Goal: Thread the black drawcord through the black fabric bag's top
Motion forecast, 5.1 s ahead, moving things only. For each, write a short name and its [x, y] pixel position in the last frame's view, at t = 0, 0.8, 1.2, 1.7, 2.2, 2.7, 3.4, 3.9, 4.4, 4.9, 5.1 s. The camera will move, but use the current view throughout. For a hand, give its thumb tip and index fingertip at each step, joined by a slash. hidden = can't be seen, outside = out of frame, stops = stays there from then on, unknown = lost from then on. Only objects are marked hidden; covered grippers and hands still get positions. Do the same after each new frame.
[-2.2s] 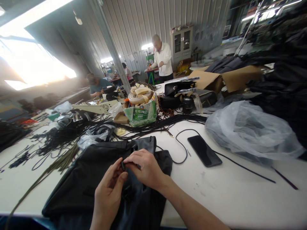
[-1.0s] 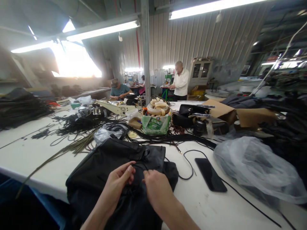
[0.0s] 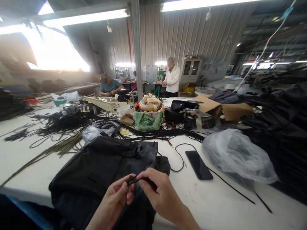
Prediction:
black drawcord: [140, 180] [138, 185] [138, 186] [137, 187] [137, 188] [137, 189] [137, 189] [137, 186] [139, 182] [139, 184] [138, 186]
black cord lock toggle: [130, 182] [132, 187] [131, 187] [132, 188] [133, 189] [134, 189] [134, 189] [134, 189] [136, 192] [133, 193] [132, 194]
left hand: [128, 182]/[134, 176] [129, 189]/[136, 183] [130, 189]/[135, 182] [131, 190]/[136, 182] [132, 192]/[136, 182] [133, 192]/[138, 184] [134, 193]/[138, 185] [134, 193]/[137, 185] [132, 196]/[138, 185] [130, 198]/[135, 187] [129, 199]/[134, 188]
right hand: [142, 181]/[138, 183] [141, 188]/[134, 184] [141, 188]/[136, 190] [139, 191]/[137, 193] [139, 191]/[140, 198] [139, 192]/[139, 199] [139, 193]/[140, 202] [140, 192]/[140, 201] [142, 193]/[137, 200] [140, 194]/[133, 198] [139, 194]/[132, 199]

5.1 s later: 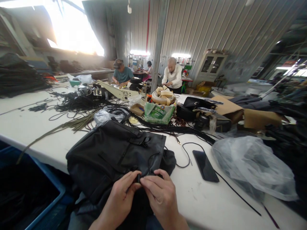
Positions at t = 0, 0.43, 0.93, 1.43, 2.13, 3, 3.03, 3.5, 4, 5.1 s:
black fabric bag: [121, 164] [121, 164] [121, 164] [121, 164] [121, 164] [120, 170] [121, 170] [120, 170] [119, 170] [119, 167]
black drawcord: [146, 172] [144, 173] [141, 175] [138, 176] [124, 177] [127, 161] [127, 161] [127, 158] [127, 157] [126, 154]
black cord lock toggle: [139, 178] [137, 177] [134, 180] [133, 181] [127, 180] [143, 165] [143, 165] [146, 163] [143, 157] [143, 157]
left hand: [136, 182]/[142, 174] [135, 186]/[136, 168] [131, 179]/[134, 179] [134, 181]/[127, 194] [125, 184]/[123, 196] [110, 154]/[110, 166] [111, 154]/[111, 166] [106, 150]/[105, 162] [109, 153]/[106, 164] [108, 151]/[107, 162]
right hand: [147, 180]/[140, 182] [145, 180]/[139, 182] [142, 182]/[136, 185] [142, 184]/[133, 188] [128, 187]/[122, 177] [142, 168]/[141, 160] [142, 168]/[141, 160] [145, 165]/[143, 159] [147, 171]/[150, 162] [148, 174]/[150, 166]

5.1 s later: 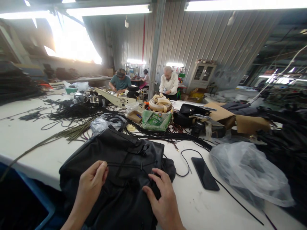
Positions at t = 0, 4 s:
black fabric bag: [118, 180] [116, 171]
left hand: [106, 163]/[104, 175] [107, 173]/[103, 167]
right hand: [148, 185]/[149, 177] [142, 172]/[141, 171]

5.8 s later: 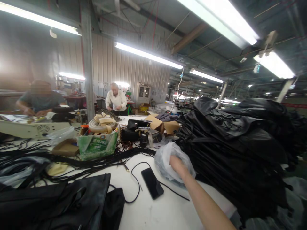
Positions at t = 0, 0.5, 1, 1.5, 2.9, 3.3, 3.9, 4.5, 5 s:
black drawcord: [72, 206] [65, 217] outside outside hidden hidden outside outside outside
small cord end cap: hidden hidden [118, 189] outside hidden hidden outside outside outside

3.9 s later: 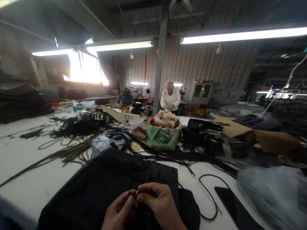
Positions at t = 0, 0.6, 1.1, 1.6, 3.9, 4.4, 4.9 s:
black drawcord: [134, 194] [134, 197] [132, 196] [129, 197] [136, 199] [138, 198] [137, 195]
small cord end cap: [137, 192] [134, 194] [131, 192] [123, 193] hidden hidden hidden
left hand: [134, 198]/[136, 193] [133, 197]/[135, 189] [133, 198]/[132, 191] [123, 193]/[125, 189] unknown
right hand: [136, 196]/[137, 190] [135, 197]/[135, 194] [136, 195]/[129, 196] [131, 206]/[125, 196] [134, 202]/[134, 202] [132, 200]/[134, 197] [134, 201]/[133, 193]

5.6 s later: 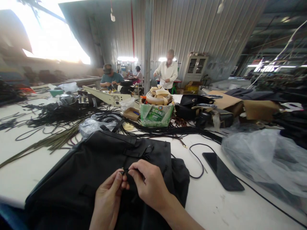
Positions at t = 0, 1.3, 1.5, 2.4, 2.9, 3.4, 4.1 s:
black drawcord: [129, 172] [133, 175] [134, 175] [130, 172] [129, 176] [136, 172] [137, 174]
left hand: [124, 174]/[124, 173] [128, 175]/[125, 170] [128, 175]/[126, 169] [128, 173]/[128, 169] [130, 177]/[126, 170] [128, 178]/[124, 171] [127, 174]/[129, 170]
right hand: [132, 171]/[128, 175] [132, 174]/[129, 178] [133, 174]/[130, 181] [132, 173]/[125, 168] [132, 174]/[125, 174] [172, 155]/[166, 150] [210, 166]/[209, 173]

